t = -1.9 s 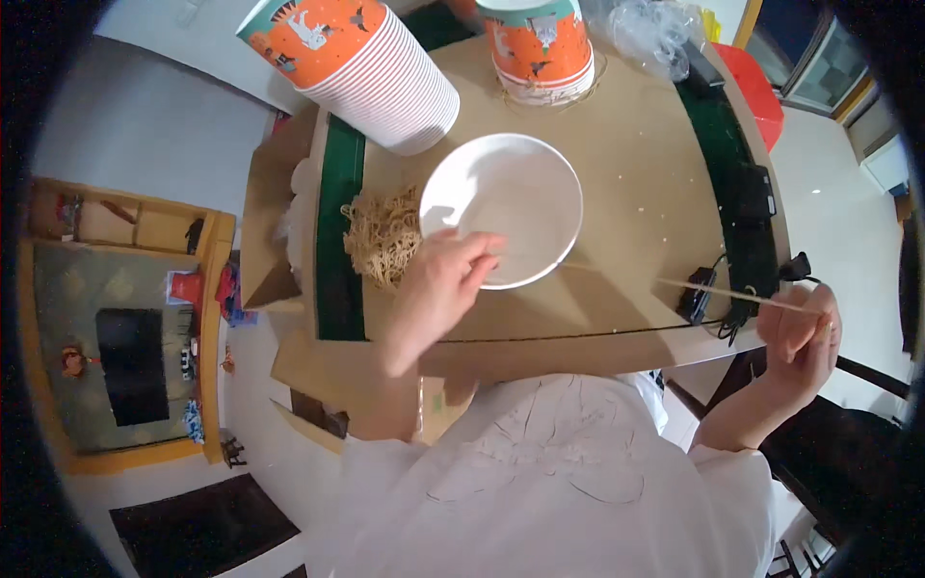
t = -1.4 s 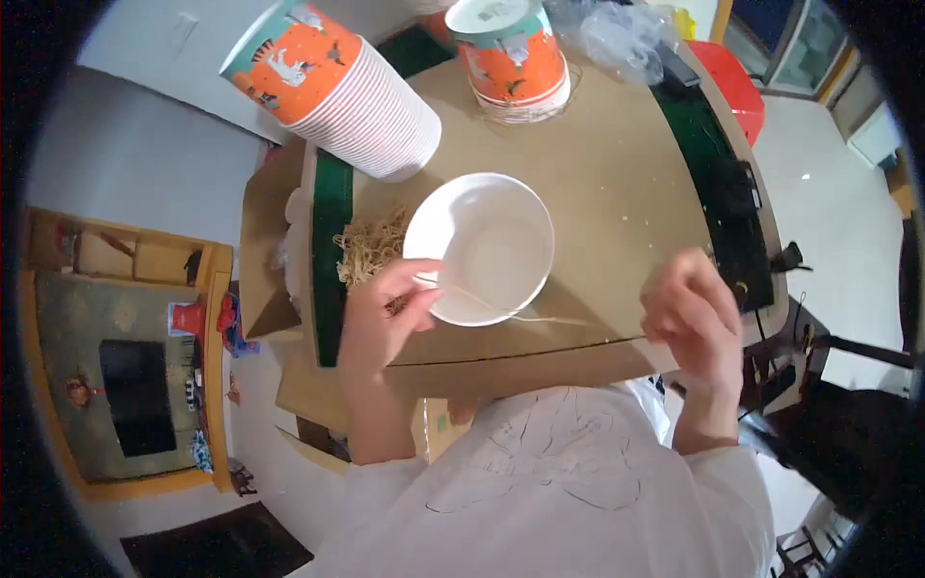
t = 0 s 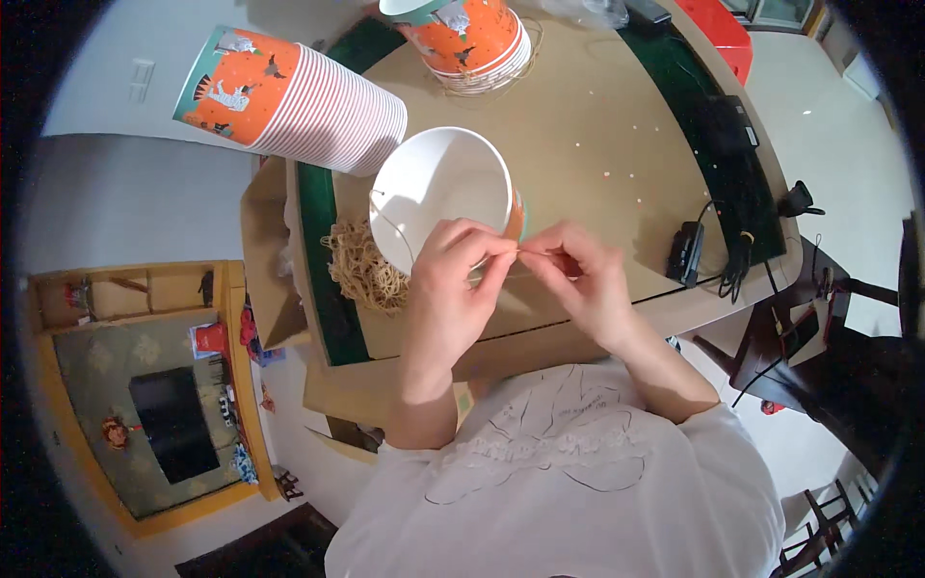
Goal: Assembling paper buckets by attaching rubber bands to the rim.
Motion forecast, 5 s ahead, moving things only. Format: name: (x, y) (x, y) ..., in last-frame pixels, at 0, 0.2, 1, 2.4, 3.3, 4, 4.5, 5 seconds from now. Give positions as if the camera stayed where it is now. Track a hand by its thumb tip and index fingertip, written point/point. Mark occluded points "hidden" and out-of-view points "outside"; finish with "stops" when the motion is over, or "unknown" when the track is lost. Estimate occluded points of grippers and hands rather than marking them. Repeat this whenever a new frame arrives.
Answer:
orange printed paper bucket: (444, 199) (445, 194) (444, 197) (454, 209) (459, 190) (465, 220) stops
tan string strand: (405, 243) (491, 276) (496, 270) (465, 213) (500, 264) (506, 276) (496, 286) (483, 272)
left hand: (507, 251)/(505, 242) (487, 221)/(491, 208) (496, 224)/(501, 207) (483, 204)/(474, 196) (497, 272)/(490, 271) (501, 278)/(499, 268) (497, 287)/(485, 268) (489, 280)/(509, 273)
right hand: (530, 256)/(532, 249) (534, 232)/(538, 226) (528, 228)/(532, 221) (510, 217)/(519, 206) (502, 224)/(510, 218) (531, 267)/(530, 258) (526, 254)/(525, 245) (520, 247)/(517, 242)

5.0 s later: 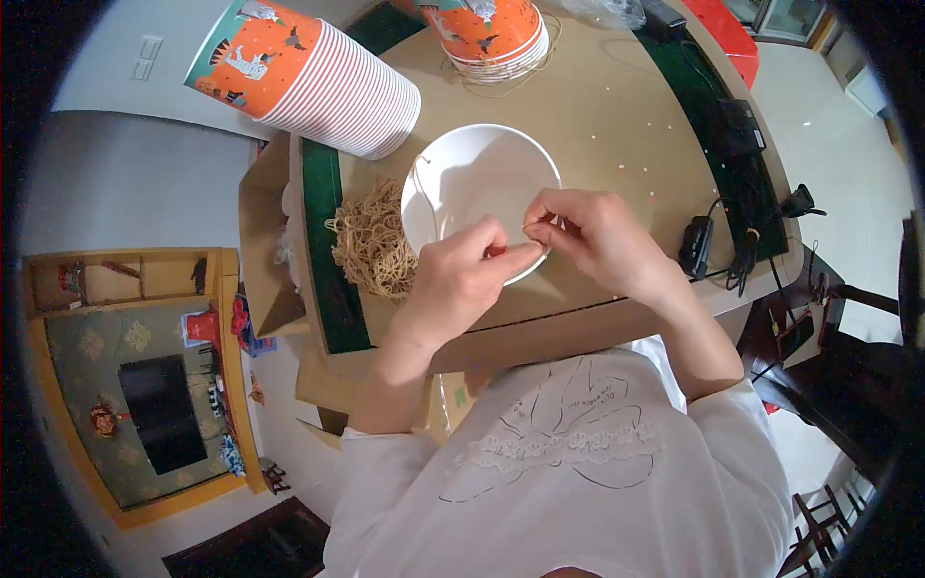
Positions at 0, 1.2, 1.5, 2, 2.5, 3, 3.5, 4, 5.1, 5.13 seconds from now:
orange printed paper bucket: (481, 202) (482, 204) (474, 203) (473, 226) (471, 228) (470, 228) (468, 233) (475, 236) stops
tan string strand: (503, 253) (518, 250) (524, 237) (515, 237) (518, 228) (526, 240) (519, 238) stops
left hand: (508, 263)/(530, 255) (525, 260)/(532, 258) (526, 255)/(533, 248) (506, 224)/(514, 233) (512, 234)/(516, 235) (516, 247)/(523, 231) (507, 239)/(510, 227) (505, 239)/(508, 227) stops
right hand: (542, 229)/(539, 224) (545, 240)/(548, 227) (541, 231)/(545, 227) (538, 242)/(539, 234) (541, 252)/(532, 227) (539, 244)/(539, 236) (534, 249)/(536, 235) stops

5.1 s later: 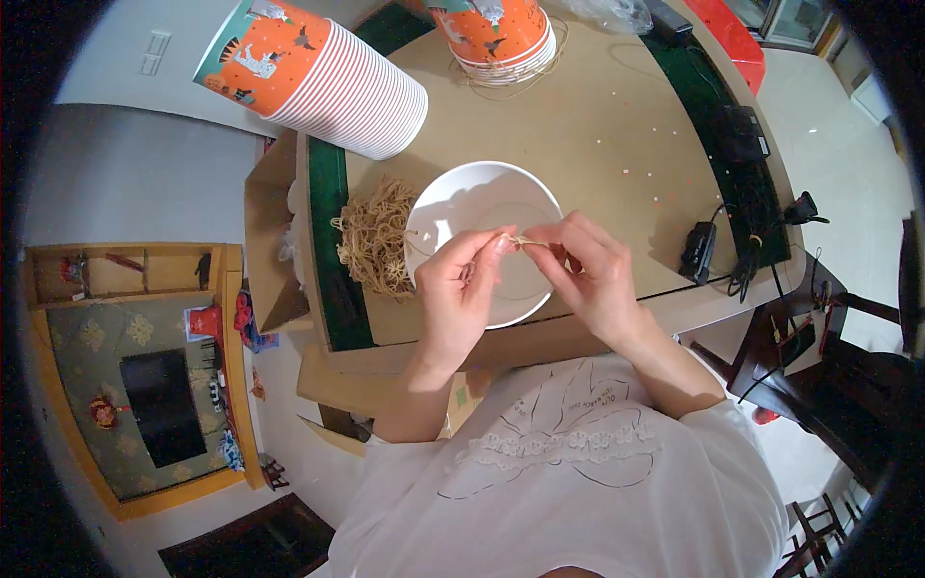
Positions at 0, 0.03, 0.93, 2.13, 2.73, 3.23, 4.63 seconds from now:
orange printed paper bucket: (484, 241) (484, 241) (482, 240) (483, 240) (483, 242) (485, 242) (460, 277)
tan string strand: (517, 240) (517, 240) (514, 236) (523, 239) (526, 238) (528, 238) (515, 261)
left hand: (503, 243)/(508, 229) (503, 244)/(508, 230) (499, 248)/(493, 226) (506, 239)/(504, 229) (518, 250)/(514, 240) (521, 249)/(518, 242) (493, 265)/(503, 261)
right hand: (536, 252)/(535, 241) (536, 252)/(535, 241) (537, 249)/(545, 242) (540, 250)/(546, 246) (542, 252)/(547, 243) (545, 250)/(551, 242) (544, 274)/(546, 231)

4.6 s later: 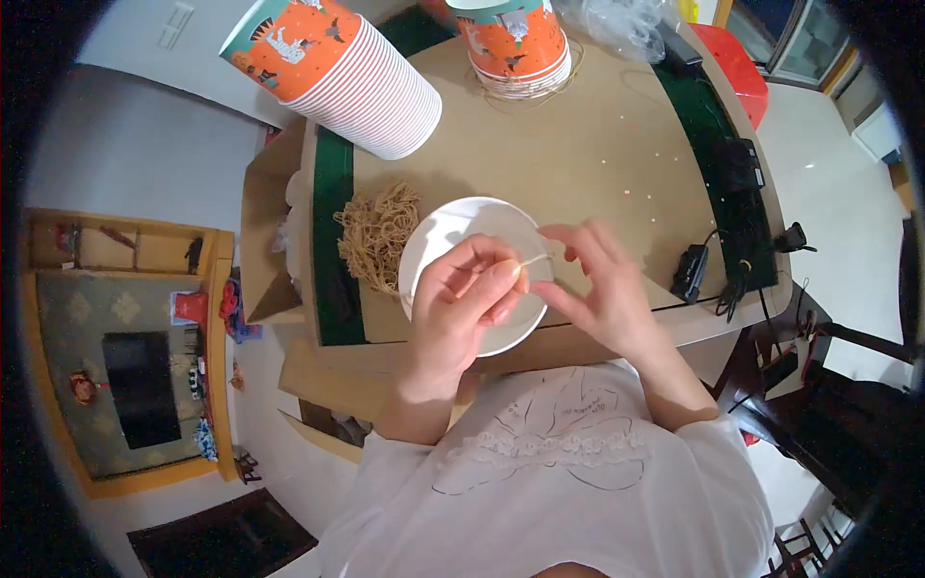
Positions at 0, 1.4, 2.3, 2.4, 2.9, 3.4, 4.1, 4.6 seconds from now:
orange printed paper bucket: (476, 275) (523, 290) outside outside (507, 17) stops
orange printed paper bucket: (292, 43) (292, 43) (292, 43) (292, 43) (292, 43) (292, 43) (209, 85) (514, 167)
left hand: (505, 267)/(514, 265) (463, 256)/(484, 253) outside outside (521, 47)/outside (237, 101)/(236, 103) (143, 142)/(136, 118) (399, 312)/(397, 303)
right hand: (546, 282)/(552, 241) (572, 246)/(565, 243) outside outside outside (396, 34)/(359, 10) unknown

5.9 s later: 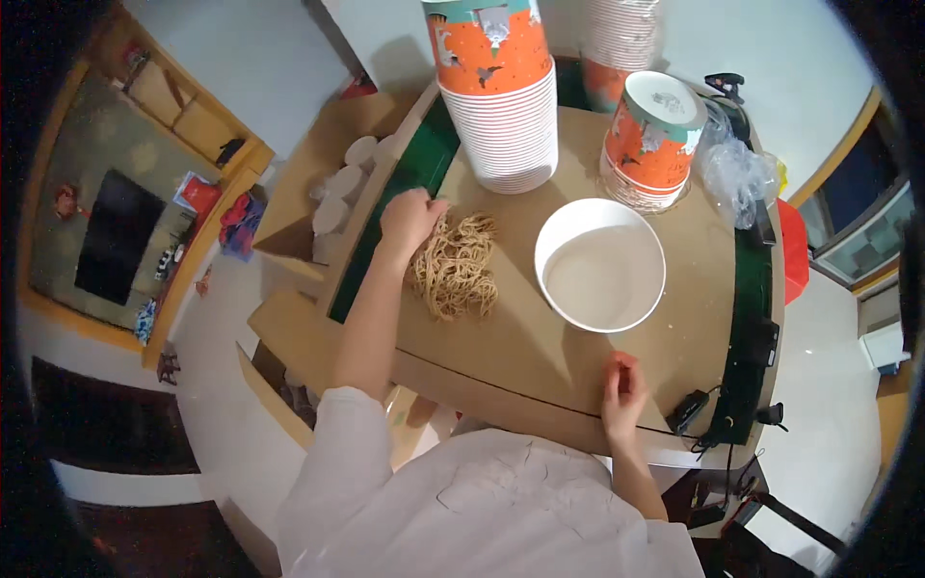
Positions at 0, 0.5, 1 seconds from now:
tan string strand: (441, 221) (366, 169) hidden
left hand: (445, 209)/(429, 211) (330, 120)/(337, 129) (446, 304)/(451, 297)
right hand: (612, 365)/(611, 356) (606, 362)/(605, 353) (568, 399)/(580, 370)

